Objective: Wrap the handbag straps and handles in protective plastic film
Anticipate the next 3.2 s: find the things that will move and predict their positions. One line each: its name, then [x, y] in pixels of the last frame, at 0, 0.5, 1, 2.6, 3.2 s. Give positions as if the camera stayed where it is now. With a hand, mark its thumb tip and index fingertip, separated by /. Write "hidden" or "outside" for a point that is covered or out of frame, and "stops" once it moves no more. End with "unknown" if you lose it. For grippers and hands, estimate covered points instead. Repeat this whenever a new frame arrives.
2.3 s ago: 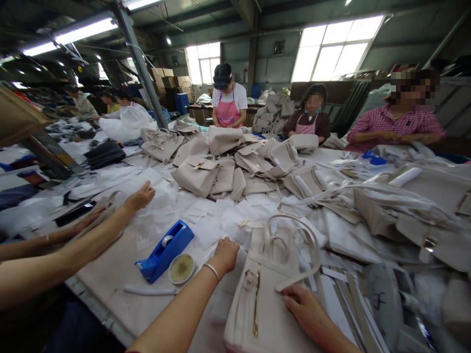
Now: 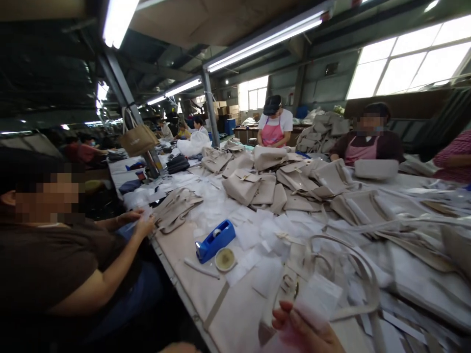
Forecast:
translucent plastic film sheet: [318, 302] [315, 299] [312, 297] [314, 319] [312, 330]

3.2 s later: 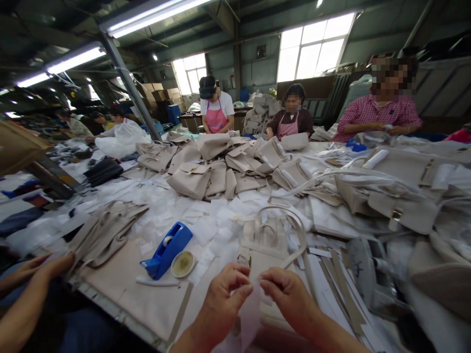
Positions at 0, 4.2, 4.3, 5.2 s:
beige handbag strap: [300, 225] [354, 340] [305, 345] [257, 256]
translucent plastic film sheet: [250, 312] hidden hidden [173, 327]
right hand: [260, 282]/[261, 295] [377, 300]/[342, 286] [319, 341]/[294, 313] [251, 224]/[242, 231]

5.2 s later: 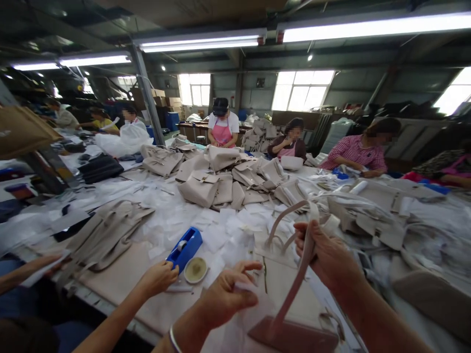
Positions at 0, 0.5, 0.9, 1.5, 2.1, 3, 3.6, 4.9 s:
beige handbag strap: [307, 247] [298, 235] [305, 228] [318, 226] [325, 226] [326, 228] [311, 239] [302, 251]
translucent plastic film sheet: [249, 299] [283, 296] [272, 295] [257, 294] [266, 306] [267, 305] [277, 300] [275, 310]
left hand: [260, 305]/[258, 300] [290, 303]/[283, 305] unknown
right hand: [312, 220]/[297, 227] [300, 211]/[288, 219] [307, 216]/[293, 219] [307, 226]/[296, 230] [316, 226]/[304, 232] [321, 225]/[309, 231] [296, 249]/[290, 256] [309, 229]/[292, 238]

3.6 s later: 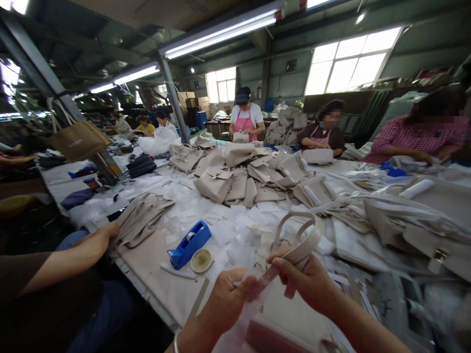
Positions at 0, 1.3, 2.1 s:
beige handbag strap: [298, 252] [292, 262] [292, 259]
translucent plastic film sheet: [243, 312] [242, 321] [259, 329]
left hand: [256, 276]/[256, 301] [251, 285]/[251, 306] [274, 306]/[276, 322]
right hand: [273, 262]/[269, 267] [304, 239]/[283, 245] [307, 235]/[290, 240]

